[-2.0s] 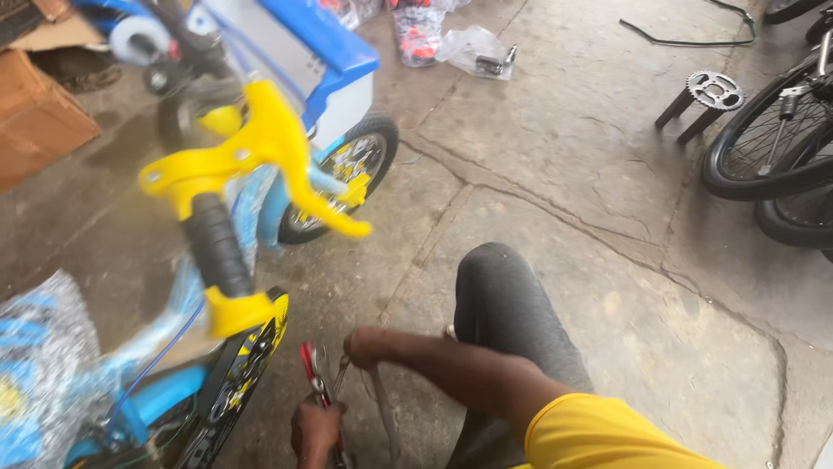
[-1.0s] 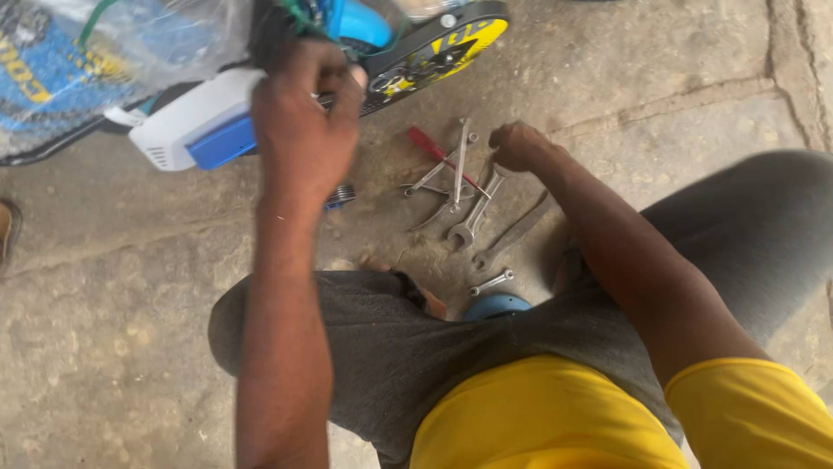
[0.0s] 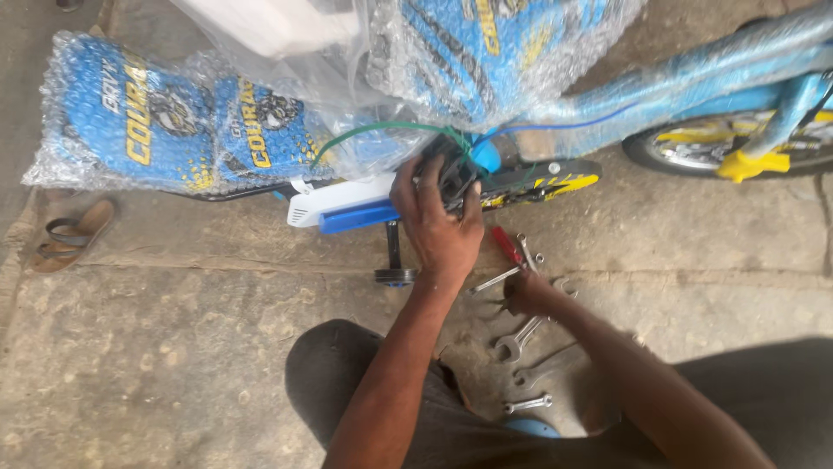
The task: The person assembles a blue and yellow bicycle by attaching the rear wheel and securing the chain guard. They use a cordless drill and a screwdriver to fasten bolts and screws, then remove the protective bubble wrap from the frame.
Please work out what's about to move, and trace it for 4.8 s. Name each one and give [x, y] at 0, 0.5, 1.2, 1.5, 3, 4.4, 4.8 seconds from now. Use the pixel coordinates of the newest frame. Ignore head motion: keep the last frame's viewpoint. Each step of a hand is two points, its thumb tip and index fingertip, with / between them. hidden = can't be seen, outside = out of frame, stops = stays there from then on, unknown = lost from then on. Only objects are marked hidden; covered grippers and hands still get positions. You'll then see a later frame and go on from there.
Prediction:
metal cutting pliers: [508, 304] [548, 293] [507, 182] [472, 168] [461, 173] [483, 178] [530, 312]
black pedal with orange reflectors: [453, 169] [444, 162] [444, 160] [431, 161] [425, 174] [427, 177] [438, 187]
black pedal with orange reflectors: [436, 169] [428, 171] hidden hidden hidden [413, 185] [426, 190]
green plastic strap: [391, 125] [391, 125] [391, 125] [391, 125] [417, 178] [424, 188] [425, 213]
left hand: [473, 188]/[438, 156] [450, 181]/[409, 163] [452, 180]/[433, 164] [444, 180]/[434, 161] [416, 230]/[418, 205] [446, 187]/[430, 175] [456, 188]/[427, 176]
right hand: [503, 308]/[503, 298] [545, 276]/[527, 265] [528, 217]/[509, 204] [502, 192]/[478, 162] [458, 204]/[457, 202] [502, 203]/[507, 189] [535, 322]/[536, 314]

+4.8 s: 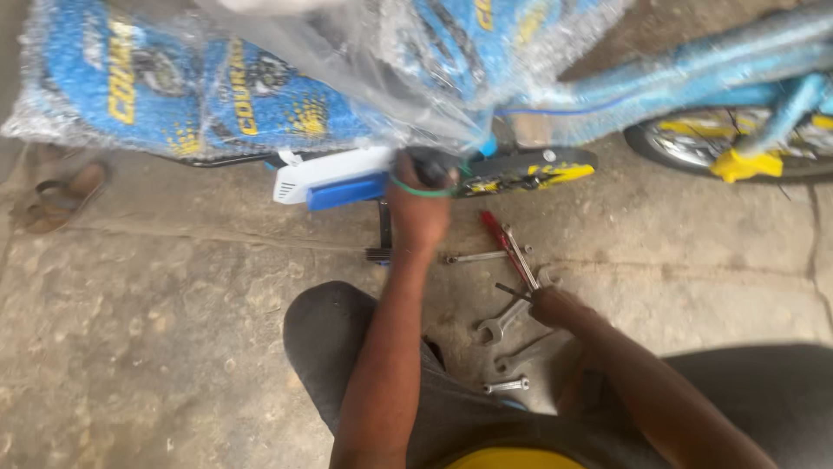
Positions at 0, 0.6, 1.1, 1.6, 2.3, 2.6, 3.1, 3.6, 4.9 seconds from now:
metal cutting pliers: [521, 294] [523, 274] [523, 274] [523, 274] [523, 274] hidden hidden hidden hidden
black pedal with orange reflectors: [436, 167] [517, 218] [531, 233] [526, 232] [494, 215] [499, 217] [510, 234] [515, 262] [509, 242]
black pedal with orange reflectors: [423, 169] [501, 230] [516, 241] [526, 212] [476, 247] [481, 246] [486, 244] [484, 255] hidden
green plastic strap: [424, 191] [491, 249] [488, 210] [422, 212] hidden hidden hidden hidden hidden
left hand: [454, 169]/[425, 156] [534, 255]/[517, 212] [532, 244]/[531, 225] [429, 257]/[410, 249] [446, 177]/[496, 188] [443, 175]/[501, 185] [458, 195]/[506, 206] [486, 221]/[473, 246] [505, 223]/[508, 221]
right hand: [526, 304]/[527, 296] [538, 220]/[520, 196] [522, 251]/[525, 223] [534, 239]/[537, 211] [499, 310]/[516, 219] [502, 306]/[517, 220] [504, 279]/[520, 221] [516, 254]/[517, 239] [505, 249]/[522, 227]

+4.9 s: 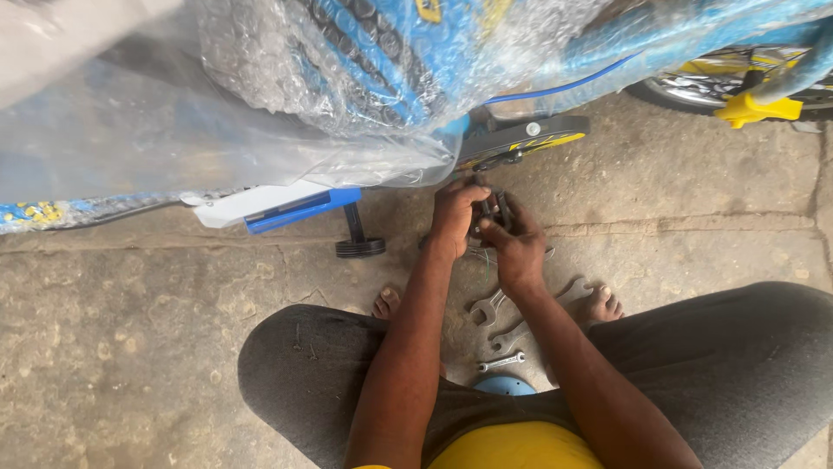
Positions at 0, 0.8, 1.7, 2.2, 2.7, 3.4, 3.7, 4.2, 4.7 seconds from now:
left hand: [485, 191]/[487, 188] [477, 193]/[489, 181] [475, 177]/[479, 184] [484, 182]/[481, 191] [470, 180]/[471, 204] [483, 181]/[479, 189] [482, 183]/[484, 183] [467, 180]/[462, 194] [472, 173]/[468, 183]
right hand: [487, 222]/[503, 193] [498, 216]/[496, 201] [506, 221]/[503, 203] [498, 224]/[495, 214] [473, 225]/[513, 192] [518, 200]/[499, 200] [516, 200]/[491, 198] [491, 201]/[509, 187] [487, 208]/[476, 195]

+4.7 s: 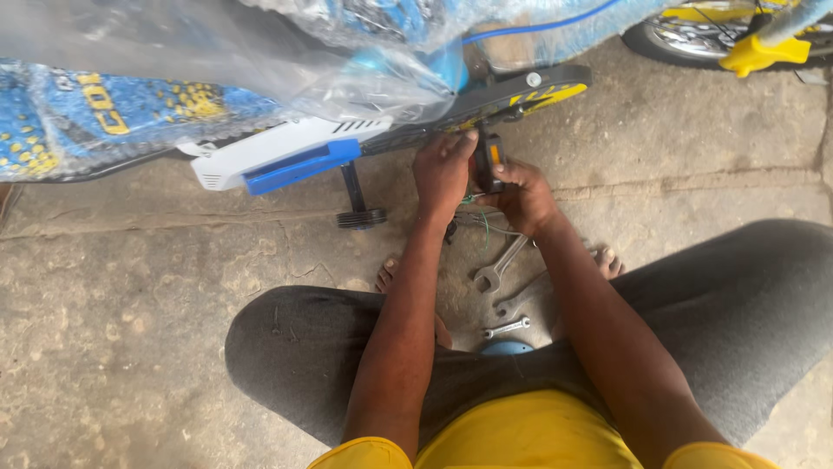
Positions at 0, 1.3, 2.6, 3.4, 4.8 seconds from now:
black pedal with orange reflectors: [489, 163] [494, 167] [498, 157] [496, 158] [516, 162]
long flat steel wrench: [523, 294] [523, 294] hidden [595, 106] [585, 139]
left hand: [471, 136]/[467, 147] [491, 134]/[479, 152] [521, 148]/[503, 140] [518, 155]/[515, 148] [533, 164]/[528, 158]
right hand: [487, 169]/[476, 159] [501, 158]/[509, 147] [539, 236]/[529, 227] [542, 124]/[543, 126] [596, 161]/[596, 143]

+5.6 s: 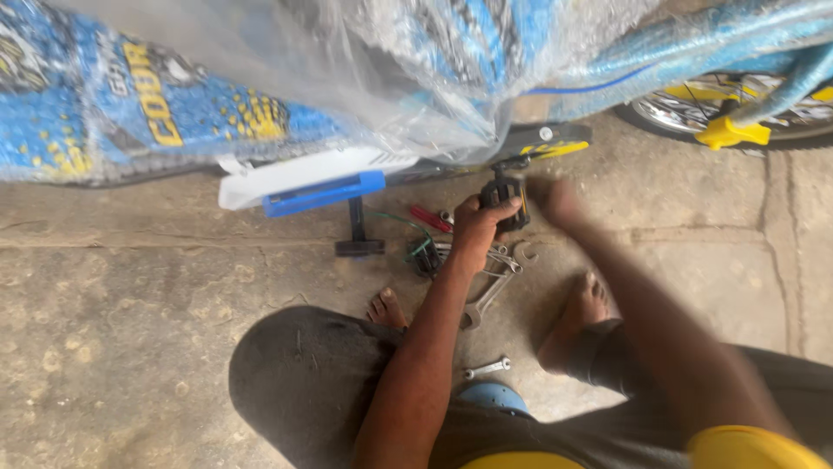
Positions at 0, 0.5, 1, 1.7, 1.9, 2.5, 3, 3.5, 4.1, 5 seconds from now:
long flat steel wrench: [547, 189] [539, 205] [605, 162] [588, 184] [583, 191] [570, 209] [616, 147] [568, 183] [522, 196] [439, 220]
left hand: [516, 200]/[509, 202] [521, 206]/[514, 200] [524, 205]/[492, 206] [436, 179]/[430, 182] [434, 170]/[430, 171] [495, 191]/[497, 197] [515, 202]/[512, 198] [509, 212]/[499, 204] [461, 205]/[462, 209] [423, 258]/[412, 246]
right hand: [520, 188]/[513, 176] [537, 223]/[529, 203] [565, 179]/[552, 169] [416, 210]/[418, 199] [417, 216]/[418, 200] [582, 230]/[573, 210] [565, 168]/[548, 166] [554, 186]/[529, 177] [445, 210]/[432, 207] [467, 176]/[413, 204]

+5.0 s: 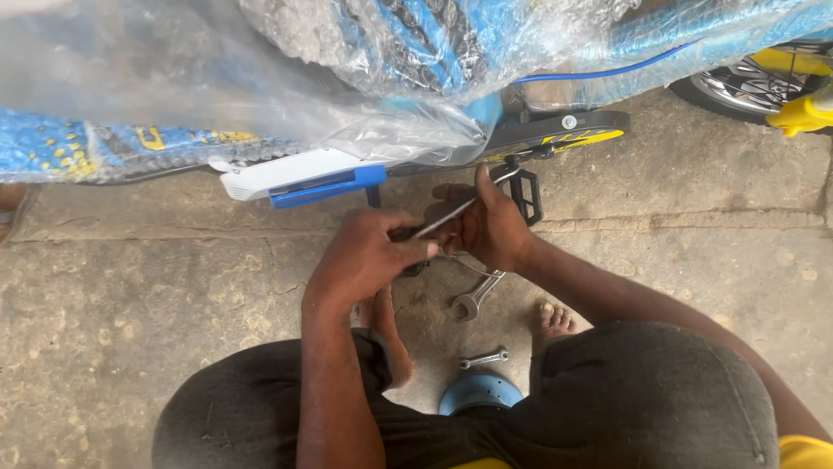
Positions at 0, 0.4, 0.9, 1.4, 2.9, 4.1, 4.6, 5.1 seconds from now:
black pedal with orange reflectors: [525, 197] [529, 207] [534, 216] [539, 231] [532, 227] [540, 221] [538, 229] [547, 221]
long flat steel wrench: [456, 211] [514, 215] [668, 170] [630, 185] hidden [619, 231] [613, 213] [677, 167]
left hand: [434, 251]/[426, 238] [440, 205]/[447, 202] [544, 218]/[543, 203] [534, 218]/[551, 221] [513, 218]/[542, 217] [564, 228]/[528, 233] [540, 219]/[552, 214] [546, 213]/[548, 209]
right hand: [487, 163]/[432, 193] [501, 226]/[477, 231] [631, 184]/[607, 163] [586, 197]/[575, 192] [525, 216]/[531, 226] [614, 222]/[611, 216] [608, 231]/[606, 217] [653, 187]/[597, 164]

